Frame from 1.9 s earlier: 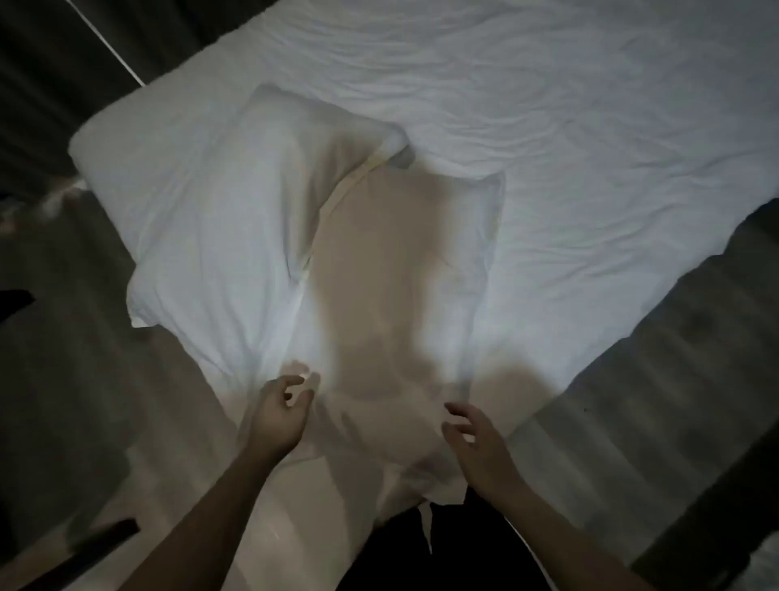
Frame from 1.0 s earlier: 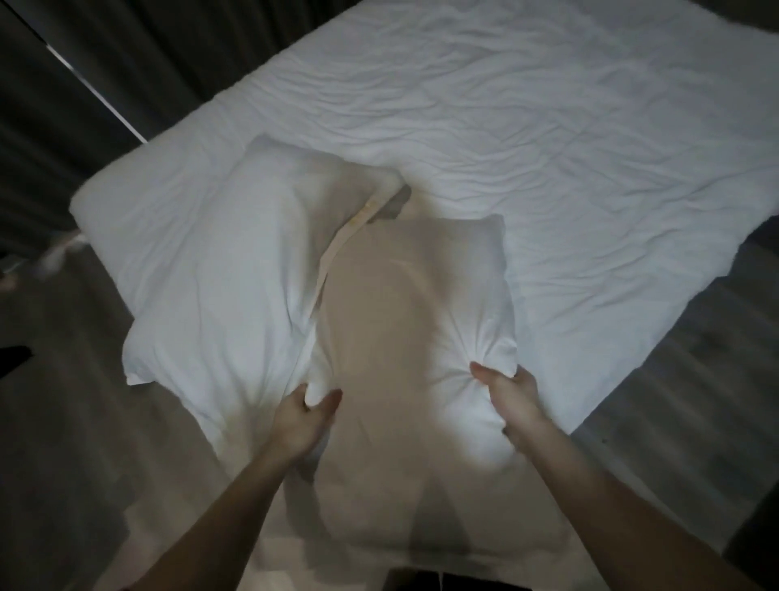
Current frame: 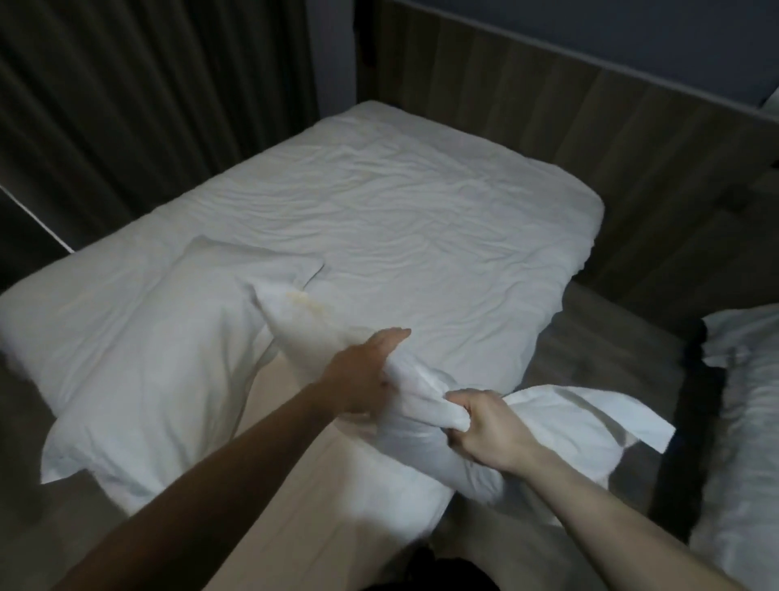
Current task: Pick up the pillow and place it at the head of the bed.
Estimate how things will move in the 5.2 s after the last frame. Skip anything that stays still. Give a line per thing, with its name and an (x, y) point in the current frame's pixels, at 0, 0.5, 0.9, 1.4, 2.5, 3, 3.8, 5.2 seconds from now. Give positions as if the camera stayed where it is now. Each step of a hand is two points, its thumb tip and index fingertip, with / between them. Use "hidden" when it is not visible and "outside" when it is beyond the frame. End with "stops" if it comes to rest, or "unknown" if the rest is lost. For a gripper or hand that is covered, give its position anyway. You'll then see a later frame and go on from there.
white pillow with gold lettering: (432, 414) (463, 437) (502, 391) (576, 285) (619, 163) (623, 142) (613, 143) (609, 151)
left hand: (390, 386)/(405, 335) (427, 398)/(424, 386) (498, 348)/(500, 347) (581, 232)/(579, 237) (612, 115)/(619, 113) (614, 98)/(620, 95) (610, 86)/(617, 86) (584, 101)/(585, 110)
right hand: (458, 431)/(461, 428) (515, 413)/(534, 413) (565, 407)/(557, 398) (650, 278)/(646, 265) (672, 140)/(682, 147) (672, 112)/(675, 119) (654, 116)/(656, 120) (667, 109)/(668, 111)

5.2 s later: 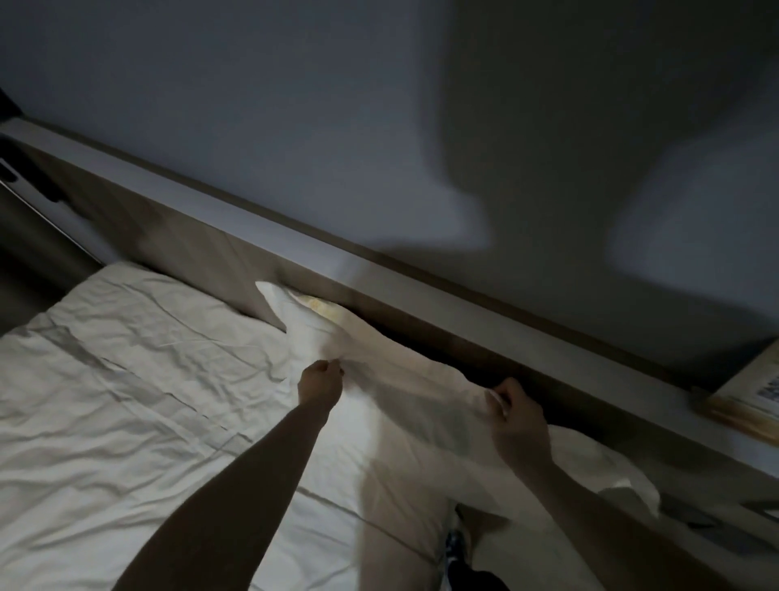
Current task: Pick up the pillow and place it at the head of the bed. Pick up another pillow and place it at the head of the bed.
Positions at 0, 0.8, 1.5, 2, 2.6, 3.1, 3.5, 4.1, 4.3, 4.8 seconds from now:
white pillow with gold lettering: (420, 426) (425, 426) (431, 419) (438, 418) (414, 376) stops
left hand: (336, 364)/(344, 378) (398, 332)/(389, 360) (391, 338)/(404, 358) (410, 372)/(407, 372) (375, 490)/(372, 466) outside outside unknown
right hand: (490, 396)/(493, 407) (486, 401)/(482, 400) (509, 392)/(505, 396) (520, 426)/(526, 411) (532, 481)/(525, 448) outside outside unknown

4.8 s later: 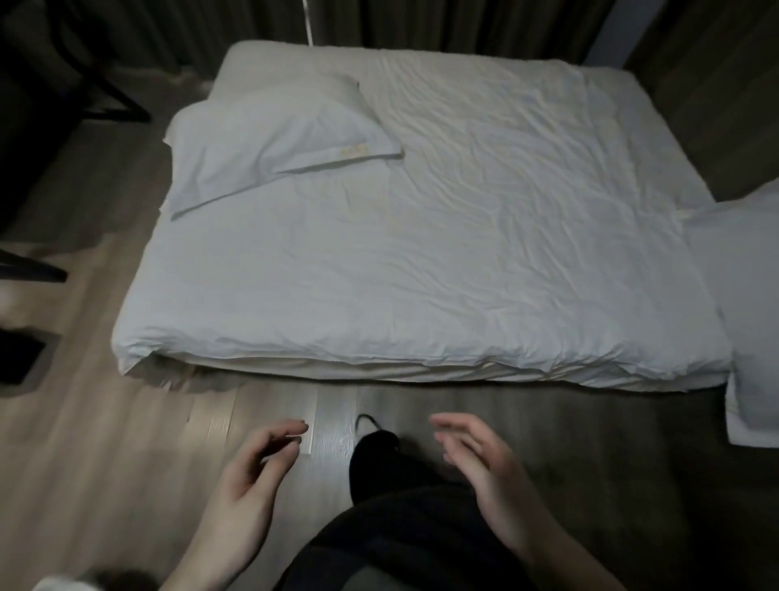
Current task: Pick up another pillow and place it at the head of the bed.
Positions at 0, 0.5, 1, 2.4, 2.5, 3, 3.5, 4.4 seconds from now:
white pillow with gold lettering: (268, 136) (268, 136) (268, 136) (268, 136) (268, 136) (268, 136) (268, 136) (225, 3)
left hand: (297, 448)/(309, 430) (57, 330)/(80, 323) outside outside outside (67, 11)/(70, 11) (181, 12)/(183, 13) outside
right hand: (443, 442)/(431, 427) (198, 303)/(184, 300) (83, 246)/(92, 249) outside outside (102, 84)/(108, 83) (223, 123)/(235, 154) outside

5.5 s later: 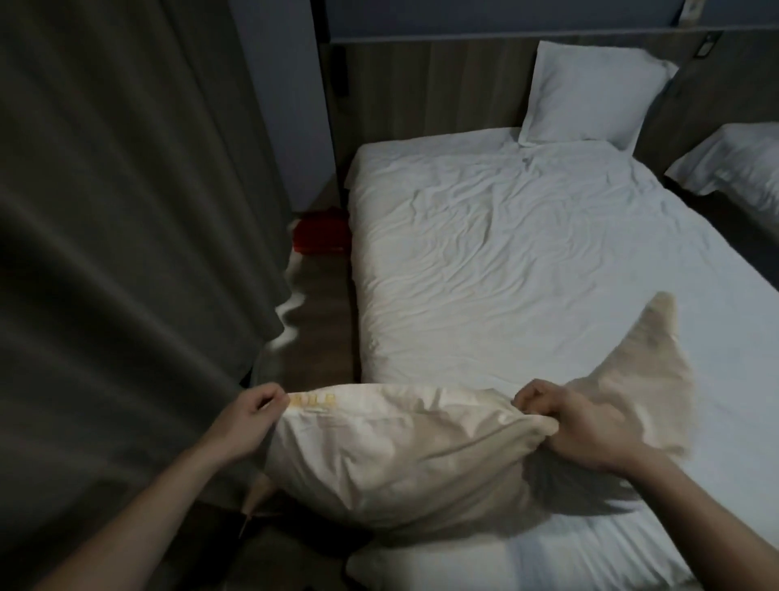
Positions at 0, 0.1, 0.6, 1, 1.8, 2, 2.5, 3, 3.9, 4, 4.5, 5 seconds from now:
white pillow with gold lettering: (463, 451) (427, 441) (358, 400) (335, 317) (318, 159) (323, 147) (352, 118) (372, 91) (405, 80) (404, 79) (408, 106) (409, 105)
left hand: (288, 396)/(282, 415) (273, 377)/(264, 394) (262, 295)/(254, 311) (259, 203)/(255, 215) (261, 76)/(257, 87) (275, 68)/(269, 77) (311, 51)/(302, 64) (337, 44)/(332, 46) (380, 52)/(376, 54) (379, 52)/(378, 50) (374, 96)/(363, 107) (377, 94)/(373, 105)
right hand: (531, 433)/(530, 441) (520, 447)/(519, 452) (477, 410)/(483, 400) (434, 291)/(437, 301) (391, 139)/(388, 143) (396, 126)/(392, 129) (417, 99)/(414, 101) (431, 73)/(431, 78) (458, 57)/(457, 62) (458, 55)/(455, 58) (443, 85)/(458, 82) (434, 96)/(439, 97)

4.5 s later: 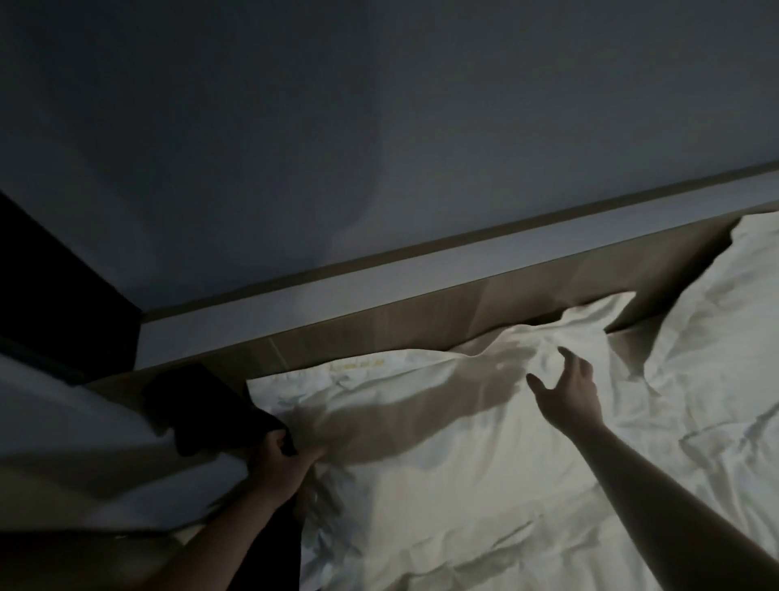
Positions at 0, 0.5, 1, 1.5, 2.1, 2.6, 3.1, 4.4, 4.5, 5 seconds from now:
white pillow with gold lettering: (432, 439) (439, 444) (454, 421) (454, 421) (439, 418) (436, 413) (435, 409) (478, 363) stops
left hand: (331, 455)/(300, 451) (335, 407)/(327, 423) (342, 383)/(343, 383) (372, 387)/(345, 353) (357, 371)/(341, 352) (358, 368)/(337, 385) (342, 380)/(343, 383) unknown
right hand: (527, 379)/(560, 356) (488, 372)/(494, 359) (545, 330)/(541, 328) (538, 343)/(556, 324) (522, 328)/(511, 312) (510, 333)/(503, 330) (508, 336)/(515, 309) unknown

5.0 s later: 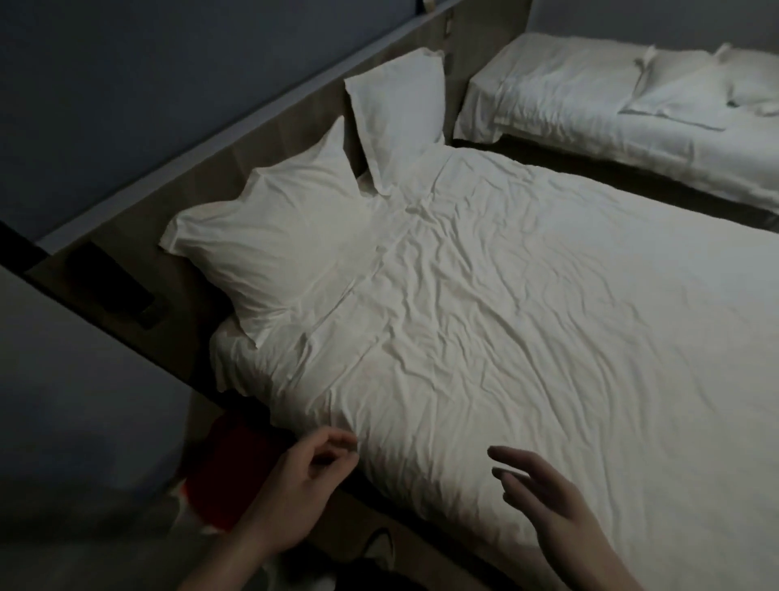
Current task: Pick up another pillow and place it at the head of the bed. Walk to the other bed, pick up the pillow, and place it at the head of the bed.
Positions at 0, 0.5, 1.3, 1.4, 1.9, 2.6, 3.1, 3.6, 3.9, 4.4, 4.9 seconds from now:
left hand: (354, 459)/(359, 446) outside outside outside outside outside outside outside outside outside outside
right hand: (502, 482)/(490, 459) outside outside outside outside outside outside outside outside outside outside

